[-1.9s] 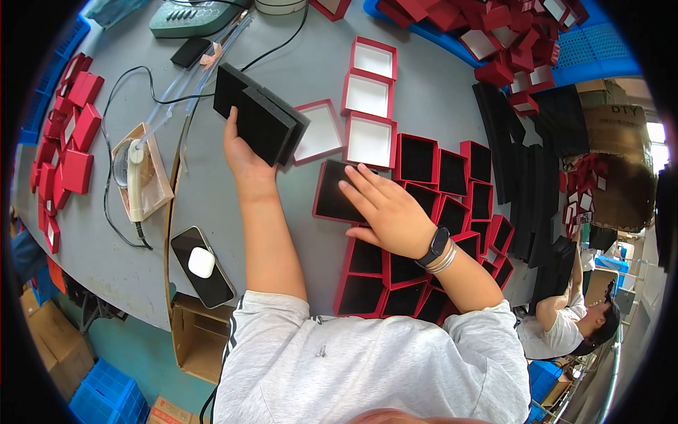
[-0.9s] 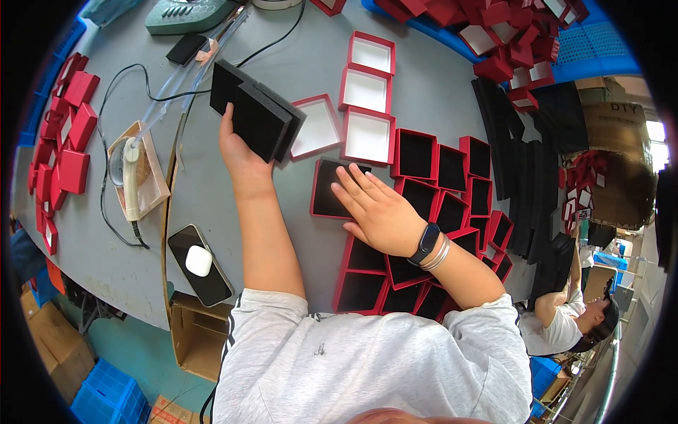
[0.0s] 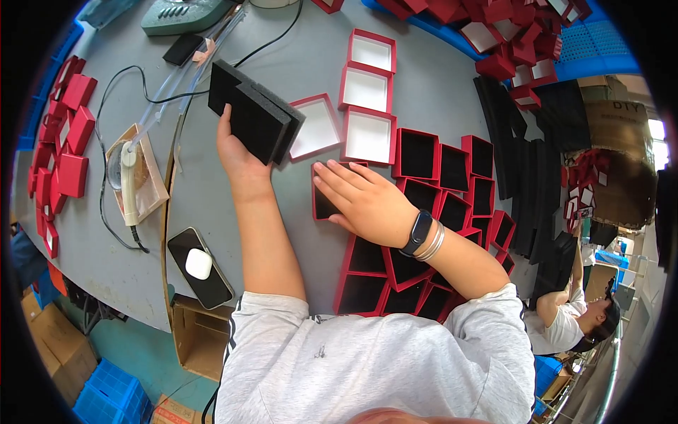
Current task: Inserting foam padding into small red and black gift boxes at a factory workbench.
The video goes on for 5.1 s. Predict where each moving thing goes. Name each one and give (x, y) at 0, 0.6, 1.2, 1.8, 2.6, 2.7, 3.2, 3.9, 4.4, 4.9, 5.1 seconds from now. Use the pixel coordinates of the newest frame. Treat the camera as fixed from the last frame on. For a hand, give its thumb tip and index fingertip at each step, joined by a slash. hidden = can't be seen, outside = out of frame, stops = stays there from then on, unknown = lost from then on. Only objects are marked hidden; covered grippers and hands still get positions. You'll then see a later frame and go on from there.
black foam pad: hidden hidden hidden hidden hidden hidden hidden (276, 127) (397, 122) (371, 136) (376, 139)
left hand: (226, 106)/(241, 95) (227, 106)/(241, 95) (224, 107)/(241, 95) (224, 107)/(241, 94) (225, 106)/(239, 94) (226, 106)/(239, 94) (225, 104)/(240, 92) (226, 107)/(222, 92) (216, 110)/(223, 100) (220, 106)/(230, 98) (220, 105)/(230, 99)
right hand: (334, 219)/(317, 178) (335, 226)/(318, 184) (349, 235)/(333, 212) (343, 232)/(330, 209) (354, 203)/(341, 177) (357, 201)/(344, 176) (372, 169)/(362, 153) (296, 142)/(313, 125) (412, 113)/(407, 99) (387, 123)/(382, 110) (393, 118)/(385, 110)

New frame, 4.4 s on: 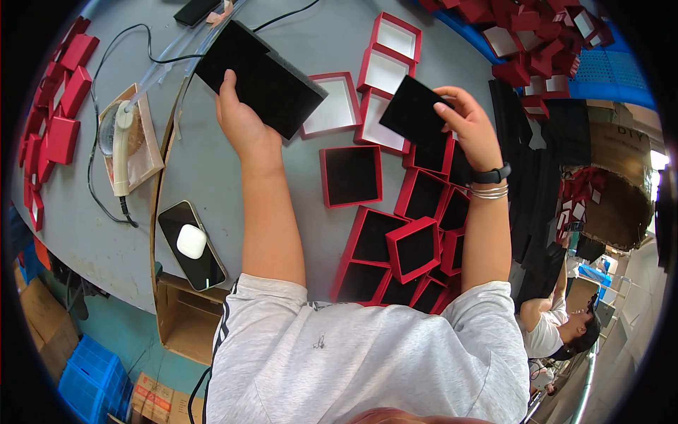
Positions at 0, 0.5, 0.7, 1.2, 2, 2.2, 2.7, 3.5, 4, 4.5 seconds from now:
stack of black foam pads: (261, 81) (265, 80) (264, 80) (264, 80) (270, 81) (275, 80) (275, 81) (274, 81) (271, 81) (275, 74)
black foam pad: (417, 111) (388, 121) (392, 125) (377, 123) (366, 120) (367, 120) (370, 121) (371, 116) (373, 119) (379, 120)
red gift box: (381, 121) (381, 121) (381, 121) (374, 124) (365, 123) (366, 122) (369, 122) (371, 117) (373, 119) (379, 120)
left hand: (228, 73)/(236, 65) (234, 70)/(244, 63) (233, 69)/(243, 64) (232, 69)/(244, 62) (238, 69)/(247, 63) (246, 67)/(253, 63) (243, 69)/(253, 64) (243, 68)/(254, 63) (241, 67)/(254, 62) (243, 64)/(255, 56)
right hand: (435, 105)/(430, 91) (405, 111)/(402, 97) (412, 107)/(405, 98) (398, 109)/(397, 99) (358, 161)/(369, 111) (351, 161)/(368, 111) (346, 186)/(360, 136) (345, 147)/(353, 108) (382, 153)/(384, 136) (394, 122)/(397, 103)

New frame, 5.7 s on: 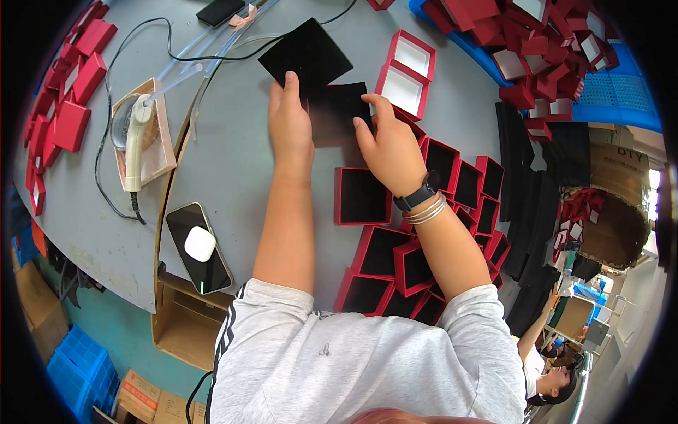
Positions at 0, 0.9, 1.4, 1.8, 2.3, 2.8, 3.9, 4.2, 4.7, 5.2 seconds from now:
stack of black foam pads: (305, 58) (302, 62) (301, 62) (301, 62) (300, 63) (374, 49) (388, 51) (389, 52) (427, 78) (411, 100)
black foam pad: (339, 113) (330, 113) (331, 111) (332, 108) (334, 103) (332, 114) (358, 86) (360, 88) (332, 82) (336, 103)
red gift box: (335, 120) (330, 114) (331, 112) (331, 111) (333, 105) (331, 114) (356, 85) (357, 87) (331, 83) (337, 103)
left hand: (284, 72)/(290, 69) (283, 71)/(289, 69) (281, 73)/(287, 69) (283, 73)/(293, 69) (283, 72)/(294, 68) (317, 88)/(310, 71) (340, 95)/(331, 74) (333, 99)/(329, 75) (306, 86)/(297, 71) (319, 93)/(308, 83)
right hand: (356, 124)/(367, 101) (336, 150)/(334, 124) (326, 164)/(315, 137) (311, 160)/(308, 113) (308, 150)/(306, 103) (385, 61)/(400, 43) (377, 83)/(386, 77) (378, 86)/(388, 78) (435, 88)/(443, 71) (421, 108)/(430, 86)

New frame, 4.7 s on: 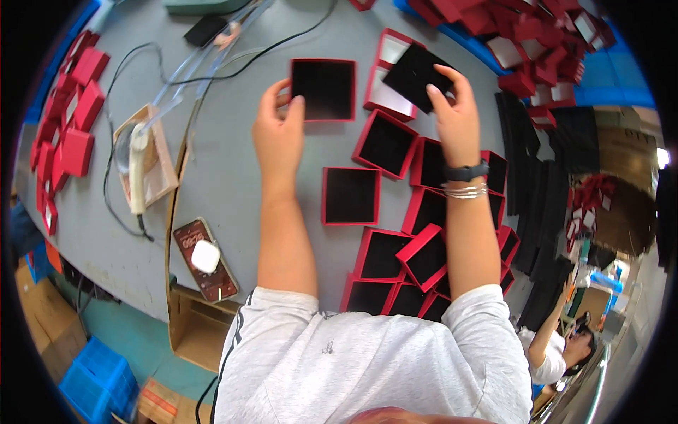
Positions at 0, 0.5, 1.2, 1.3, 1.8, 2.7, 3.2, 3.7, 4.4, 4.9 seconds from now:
stack of black foam pads: (418, 77) (406, 100) (400, 104) (402, 102) (399, 99) (398, 88) (401, 90) (398, 93) stops
black foam pad: (323, 90) (329, 111) (329, 107) (330, 107) (332, 105) (328, 109) stops
red gift box: (323, 90) (329, 111) (329, 107) (330, 107) (332, 105) (328, 109) stops
left hand: (298, 97)/(288, 83) (311, 102)/(300, 93) (305, 104)/(295, 90) (307, 101)/(296, 91) (309, 97)/(299, 89) (303, 100)/(297, 94) stops
right hand: (427, 86)/(435, 68) (417, 108)/(425, 84) (403, 129)/(407, 86) (404, 131)/(406, 85) (403, 126)/(402, 79) (401, 113)/(391, 70) (401, 116)/(394, 76) (400, 118)/(394, 87) (395, 126)/(389, 91) (383, 147)/(377, 102)

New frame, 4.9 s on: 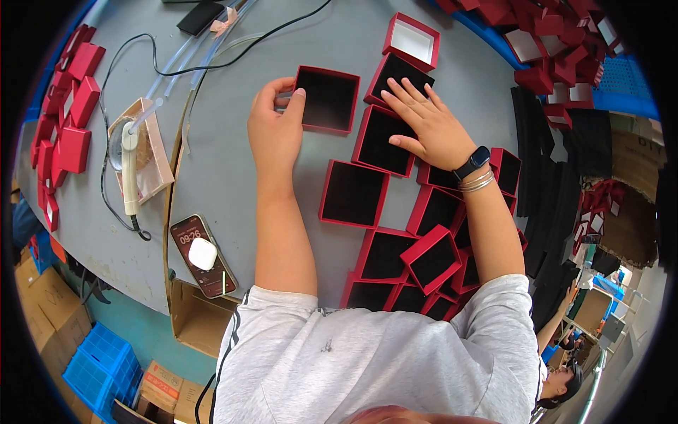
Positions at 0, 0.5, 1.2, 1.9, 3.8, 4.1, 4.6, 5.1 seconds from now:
stack of black foam pads: (402, 85) (395, 84) (396, 82) (399, 79) (397, 85) (394, 85) (394, 86) (462, 107)
black foam pad: (325, 100) (325, 100) (326, 100) (325, 100) (323, 106) (324, 106) (325, 104) (341, 121)
red gift box: (325, 100) (325, 100) (326, 100) (325, 100) (323, 106) (324, 106) (325, 104) (346, 127)
red gift box: (398, 86) (393, 85) (395, 83) (396, 81) (395, 85) (393, 85) (394, 86) (460, 107)
left hand: (299, 91)/(295, 84) (300, 92)/(294, 85) (300, 91)/(296, 84) (300, 91)/(294, 85) (293, 98)/(289, 90) (295, 98)/(293, 90) (297, 100)/(293, 90) (317, 105)/(305, 103)
right hand: (387, 140)/(382, 92) (410, 108)/(415, 71) (401, 114)/(400, 78) (395, 115)/(386, 89) (408, 91)/(427, 67) (402, 96)/(418, 65) (402, 104)/(420, 63) (463, 129)/(476, 91)

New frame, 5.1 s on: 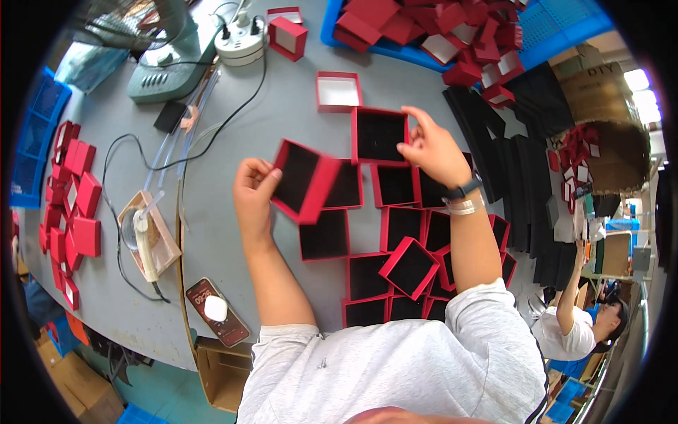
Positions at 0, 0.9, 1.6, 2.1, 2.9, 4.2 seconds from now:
stack of black foam pads: (380, 136) (410, 203) stops
black foam pad: (298, 178) (354, 241) stops
red gift box: (303, 181) (354, 241) stops
red gift box: (380, 136) (409, 203) stops
long black foam strip: (471, 132) (473, 138) (475, 226) (472, 239) (470, 241) (311, 175)
left hand: (277, 170)/(267, 171) (265, 163)/(264, 162) (375, 212)/(363, 178) (384, 226)/(374, 213) (427, 237)/(416, 202) (280, 172)/(283, 154)
right hand: (401, 150)/(403, 112) (468, 159)/(488, 140) (475, 251)/(493, 206) (454, 256)/(475, 220) (471, 238)/(474, 195) (533, 289)/(533, 283)

